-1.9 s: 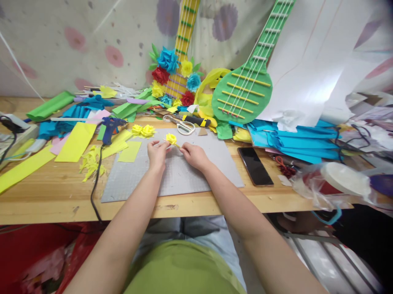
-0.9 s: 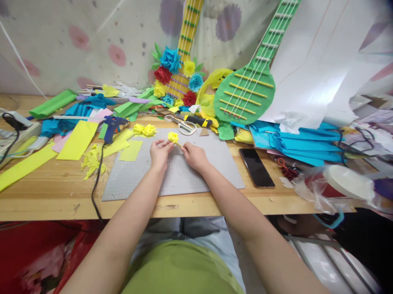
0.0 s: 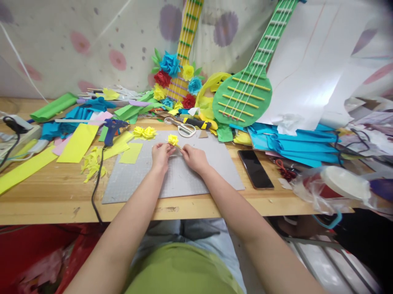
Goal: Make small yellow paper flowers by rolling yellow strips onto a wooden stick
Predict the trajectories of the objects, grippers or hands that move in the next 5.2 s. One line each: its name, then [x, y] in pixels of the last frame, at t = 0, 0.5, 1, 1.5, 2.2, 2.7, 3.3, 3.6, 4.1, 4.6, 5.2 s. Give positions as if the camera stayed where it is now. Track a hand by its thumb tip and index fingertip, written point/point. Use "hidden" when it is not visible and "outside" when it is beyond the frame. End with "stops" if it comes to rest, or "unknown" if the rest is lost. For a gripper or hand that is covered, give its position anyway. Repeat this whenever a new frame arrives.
small yellow paper flower: [173, 140] [166, 142] [175, 144] [182, 149] [192, 143] [191, 143] [187, 144] stops
thin wooden stick: [179, 148] [176, 152] [193, 141] [189, 143] [202, 131] [199, 130] [195, 135] stops
left hand: [171, 145]/[165, 144] [165, 141]/[164, 142] [174, 143]/[170, 143] [184, 149]/[179, 146] [181, 145]/[179, 145] [184, 147]/[182, 146] [184, 146]/[181, 143] [182, 147]/[180, 145] [182, 148]/[180, 145] [179, 148]/[179, 144] [178, 147]/[180, 143]
right hand: [181, 151]/[183, 152] [180, 155]/[182, 155] [188, 148]/[190, 146] [187, 150]/[186, 142] [199, 141]/[198, 140] [198, 142]/[197, 141] [195, 144]/[194, 143] stops

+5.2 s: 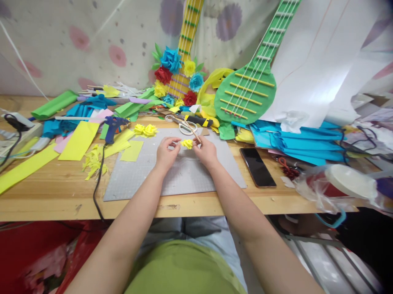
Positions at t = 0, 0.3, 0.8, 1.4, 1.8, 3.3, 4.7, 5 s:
small yellow paper flower: [187, 144] [187, 145] [185, 146] [186, 142] [184, 142] [181, 133] [178, 135] [179, 136]
thin wooden stick: [194, 134] [194, 135] [187, 139] [182, 139] [181, 143] [183, 142] [175, 143] [175, 144]
left hand: [179, 144]/[181, 140] [178, 145]/[181, 142] [179, 146]/[181, 144] [183, 147]/[178, 143] [181, 146]/[174, 142] [174, 141]/[172, 137] [171, 141]/[160, 143] [172, 141]/[162, 143]
right hand: [195, 144]/[193, 141] [194, 145]/[192, 142] [186, 147]/[186, 142] [187, 146]/[185, 146] [185, 147]/[183, 148] [184, 145]/[185, 149] [183, 148]/[182, 149] [182, 147]/[182, 150]

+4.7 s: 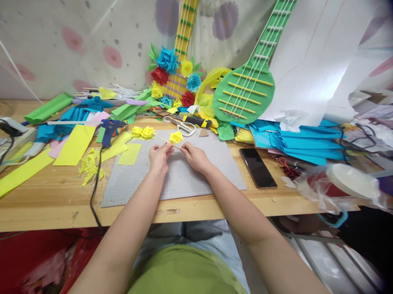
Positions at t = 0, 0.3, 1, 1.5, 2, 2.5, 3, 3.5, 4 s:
thin wooden stick: [173, 145] [174, 146] [192, 161] [180, 151] [180, 147] [178, 148] stops
left hand: [170, 144]/[158, 146] [171, 144]/[160, 146] [178, 145]/[168, 145] [173, 143]/[162, 148] [172, 141]/[169, 144] [171, 144]/[159, 146] [170, 145]/[164, 145] [170, 144]/[160, 146] [168, 143]/[158, 145]
right hand: [182, 150]/[181, 151] [181, 149]/[181, 152] [183, 144]/[183, 141] [177, 151]/[182, 155] [181, 148]/[182, 156] [180, 153]/[183, 153] stops

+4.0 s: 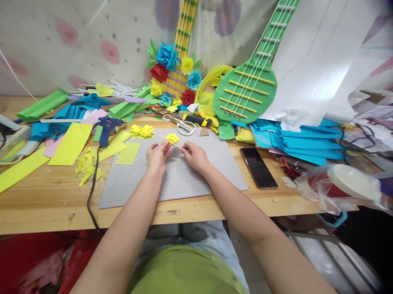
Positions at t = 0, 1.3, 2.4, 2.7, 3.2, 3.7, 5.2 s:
left hand: [167, 142]/[157, 144] [169, 147]/[155, 145] [171, 146]/[159, 144] [171, 146]/[158, 144] [169, 144]/[158, 142] [167, 144]/[155, 143] [167, 145]/[167, 144]

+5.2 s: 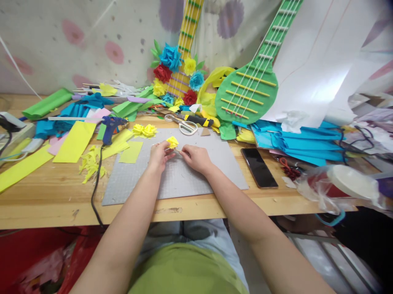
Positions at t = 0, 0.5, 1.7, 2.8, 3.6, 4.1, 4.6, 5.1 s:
small yellow paper flower: [173, 142] [170, 142] [161, 138] [167, 137] [175, 136] stops
thin wooden stick: [177, 151] [176, 151] [196, 139] [197, 138] [198, 134] [200, 137] [198, 137] [205, 129]
short yellow paper rectangle: [130, 152] [130, 152] [130, 152] [130, 152] [130, 152] [137, 148] [169, 149] [169, 149]
yellow paper strip: [115, 149] [115, 149] [115, 149] [115, 149] [115, 149] [115, 149] [115, 149] [124, 147]
left hand: [170, 144]/[169, 143] [168, 144]/[167, 142] [159, 141]/[160, 138] [168, 140]/[158, 132] [165, 130]/[161, 127] [145, 160]/[144, 156] [164, 154]/[163, 154] [130, 151]/[128, 144]
right hand: [180, 153]/[182, 154] [179, 152]/[181, 153] [202, 143]/[202, 143] [202, 143]/[202, 143] [204, 140]/[203, 141] [205, 143]/[204, 142] [203, 142]/[201, 141] [214, 144]/[207, 137]

